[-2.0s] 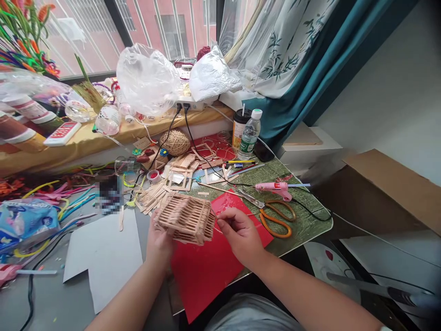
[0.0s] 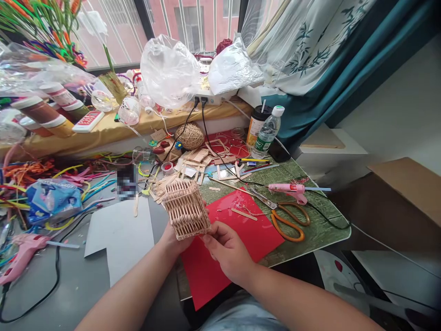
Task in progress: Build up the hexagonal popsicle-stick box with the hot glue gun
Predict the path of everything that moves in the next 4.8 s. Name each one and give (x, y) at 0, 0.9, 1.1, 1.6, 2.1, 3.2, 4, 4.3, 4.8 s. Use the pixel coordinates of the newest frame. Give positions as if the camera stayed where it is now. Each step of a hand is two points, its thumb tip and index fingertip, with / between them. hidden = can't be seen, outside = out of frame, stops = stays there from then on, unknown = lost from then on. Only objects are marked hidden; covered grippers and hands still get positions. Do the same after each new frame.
hexagonal popsicle-stick box: (186, 210) (187, 205) (187, 206) (191, 208) (195, 211) (196, 203) (211, 231) (211, 228) (207, 217)
length of thin tan twine: (206, 235) (215, 240) (216, 239) (210, 235) (212, 238) (219, 234) (247, 199) (254, 198) (261, 196)
left hand: (192, 206)/(199, 202) (187, 202)/(194, 200) (186, 202)/(193, 199) (192, 206)/(200, 205) (195, 209)/(202, 208) (184, 200)/(195, 194) (206, 221)/(204, 213) (204, 217)/(204, 208) (196, 209)/(199, 204)
right hand: (206, 235)/(210, 243) (220, 242)/(222, 252) (220, 240)/(222, 251) (210, 229)/(212, 236) (211, 231)/(210, 236) (219, 229)/(221, 231) (251, 200)/(250, 202) (270, 196)/(269, 197) (268, 192)/(265, 195)

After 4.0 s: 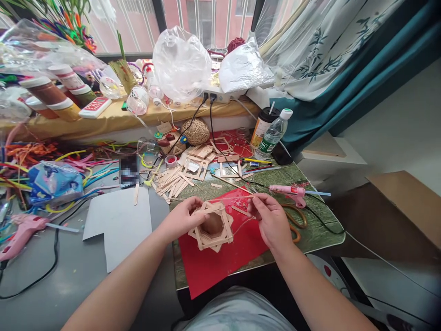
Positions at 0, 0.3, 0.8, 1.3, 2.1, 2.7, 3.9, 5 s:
hexagonal popsicle-stick box: (212, 225) (211, 222) (209, 211) (216, 243) (213, 228) stops
length of thin tan twine: (249, 196) (257, 196) (265, 194) (234, 216) (237, 233) stops
left hand: (207, 215)/(205, 207) (206, 211)/(205, 202) (198, 202)/(201, 198) (211, 231)/(216, 223) (206, 217)/(212, 209) (202, 218)/(214, 207) (203, 218)/(215, 207) (200, 218)/(217, 200)
right hand: (254, 198)/(252, 199) (274, 195)/(272, 196) (273, 191)/(269, 193) (239, 215)/(234, 215) (240, 238)/(245, 248) (239, 242)/(246, 251) (243, 238)/(249, 250) (240, 239)/(243, 249)

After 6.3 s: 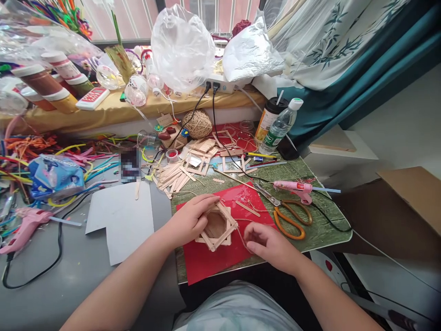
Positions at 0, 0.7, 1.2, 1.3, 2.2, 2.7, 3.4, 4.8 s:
length of thin tan twine: (243, 241) (241, 245) (239, 248) (239, 248) (238, 249) (240, 226) (251, 223) (253, 223)
left hand: (202, 215)/(220, 200) (202, 215)/(220, 200) (203, 216)/(220, 200) (203, 216)/(220, 200) (205, 216)/(221, 202) (203, 219)/(220, 203) (203, 219)/(222, 202) (212, 217)/(228, 211)
right hand: (247, 244)/(250, 242) (225, 207)/(225, 209) (229, 213)/(228, 220) (230, 213)/(229, 221) (229, 218)/(228, 216) (238, 239)/(241, 230) (243, 249)/(234, 231) (246, 248)/(235, 226)

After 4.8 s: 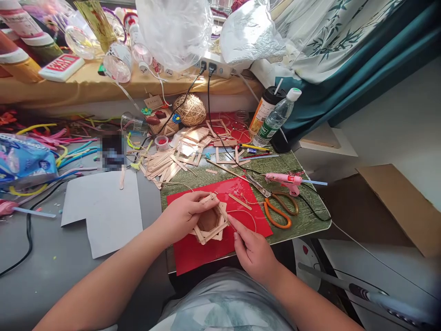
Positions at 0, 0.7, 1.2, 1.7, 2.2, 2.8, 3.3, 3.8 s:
hexagonal popsicle-stick box: (209, 220) (209, 220) (209, 220) (208, 219) (210, 216) (205, 212) (202, 211) (196, 208)
length of thin tan twine: (245, 213) (247, 213) (248, 213) (246, 213) (249, 213) (236, 210) (232, 210) (225, 209)
left hand: (204, 208)/(221, 202) (202, 207)/(222, 199) (204, 208)/(223, 204) (205, 208)/(221, 204) (203, 201)/(216, 196) (201, 195)/(203, 184) (204, 197)/(205, 184) (201, 194)/(203, 181)
right hand: (237, 238)/(228, 217) (239, 239)/(226, 217) (240, 239)/(225, 216) (240, 241)/(229, 218) (242, 237)/(233, 221) (241, 222)/(234, 214) (237, 218)/(233, 213) (232, 215)/(225, 209)

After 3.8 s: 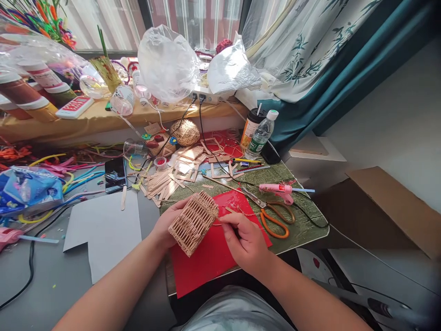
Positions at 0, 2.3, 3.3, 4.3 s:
hexagonal popsicle-stick box: (194, 223) hidden (207, 247) (206, 246)
right hand: (226, 228)/(219, 222) (215, 228)/(219, 232) (223, 224)/(219, 229) (227, 234)/(217, 233)

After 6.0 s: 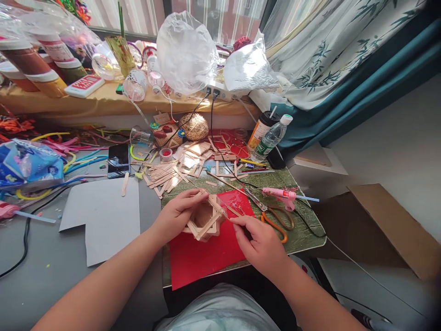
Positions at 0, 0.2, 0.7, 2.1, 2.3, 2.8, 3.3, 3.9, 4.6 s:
length of thin tan twine: (230, 217) (231, 209) (233, 205) (228, 215) (228, 215) (229, 210) stops
left hand: (194, 202)/(206, 195) (192, 195)/(198, 187) (193, 196)/(193, 183) (201, 206)/(204, 192) (201, 207)/(204, 193) (199, 201)/(201, 190) (198, 200)/(199, 189) (199, 201)/(200, 191) (196, 197)/(196, 186)
right hand: (239, 228)/(230, 224) (244, 220)/(236, 217) (244, 214)/(234, 210) (231, 226)/(221, 209) (230, 221)/(224, 215) (227, 212)/(229, 214) (229, 211)/(229, 212) (229, 214)/(230, 217) (234, 213)/(228, 210)

